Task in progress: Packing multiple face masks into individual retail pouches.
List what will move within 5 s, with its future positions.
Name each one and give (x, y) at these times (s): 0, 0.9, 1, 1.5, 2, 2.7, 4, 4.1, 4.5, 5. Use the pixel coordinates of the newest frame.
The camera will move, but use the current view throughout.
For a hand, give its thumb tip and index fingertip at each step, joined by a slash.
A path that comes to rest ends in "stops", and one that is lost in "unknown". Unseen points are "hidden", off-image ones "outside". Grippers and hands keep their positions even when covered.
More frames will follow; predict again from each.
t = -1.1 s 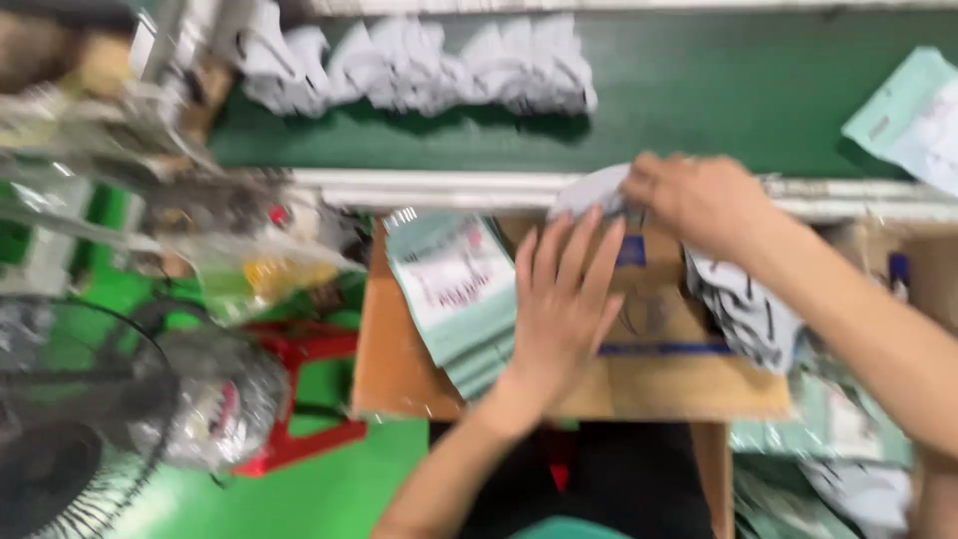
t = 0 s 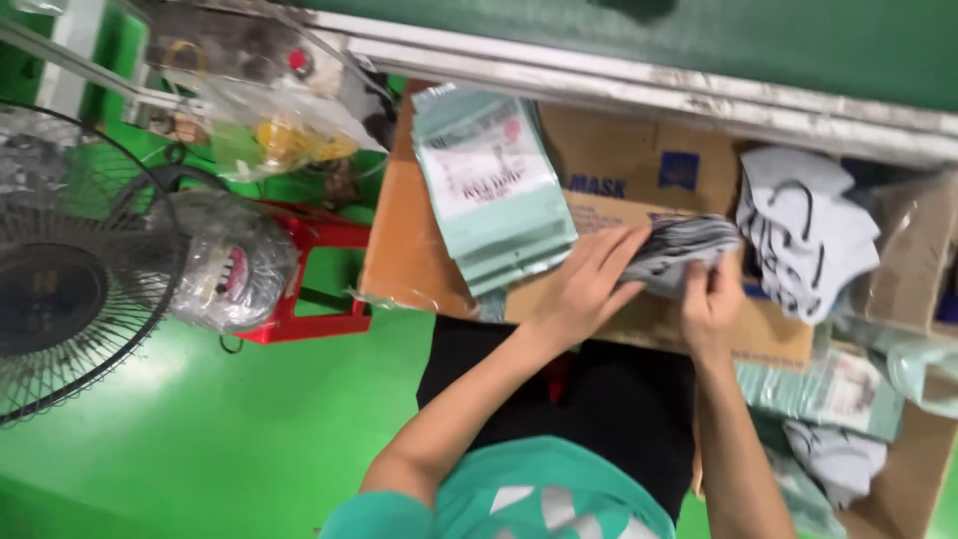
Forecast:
stack of white face masks with black ear loops: (681, 252) (589, 220) (615, 221) (623, 226) (669, 281) (675, 317) hidden hidden hidden hidden
mint-green and clear retail pouch: (485, 177) (563, 163) (601, 158) (623, 191) (688, 277) (690, 303) outside outside hidden hidden
stack of white face masks with black ear loops: hidden hidden hidden hidden hidden hidden (670, 259) (668, 276) (652, 254) (568, 221)
left hand: (629, 277)/(628, 224) (577, 255)/(578, 243) (592, 266)/(581, 247) (617, 267)/(608, 245) (661, 283)/(673, 253) (658, 283)/(657, 280) (643, 292)/(642, 210) (644, 313)/(636, 213) (638, 286)/(627, 208) (484, 225)/(490, 211)
right hand: (700, 257)/(704, 231) (614, 240)/(631, 220) (639, 240)/(654, 225) (645, 276)/(641, 256) (706, 289)/(728, 266) (731, 287)/(729, 288) (661, 305)/(745, 218) (643, 296)/(710, 217) (634, 295)/(698, 220) (600, 220)/(594, 209)

